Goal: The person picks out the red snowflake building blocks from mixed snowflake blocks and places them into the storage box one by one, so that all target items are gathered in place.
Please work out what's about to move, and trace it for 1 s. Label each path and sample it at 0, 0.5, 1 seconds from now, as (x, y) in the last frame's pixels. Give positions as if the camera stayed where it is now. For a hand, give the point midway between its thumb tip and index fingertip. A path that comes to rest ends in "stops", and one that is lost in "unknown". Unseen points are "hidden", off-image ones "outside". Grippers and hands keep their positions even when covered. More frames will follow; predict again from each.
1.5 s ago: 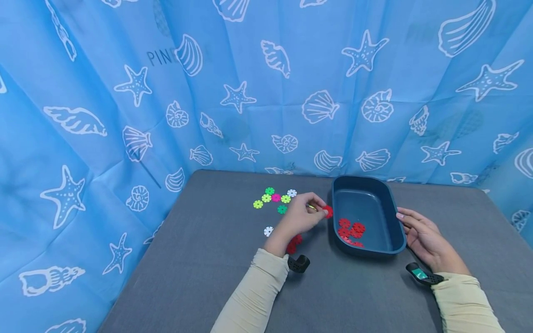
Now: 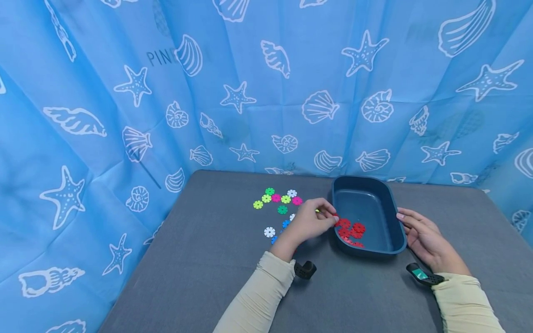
left hand: (342, 217) (340, 215) (328, 207)

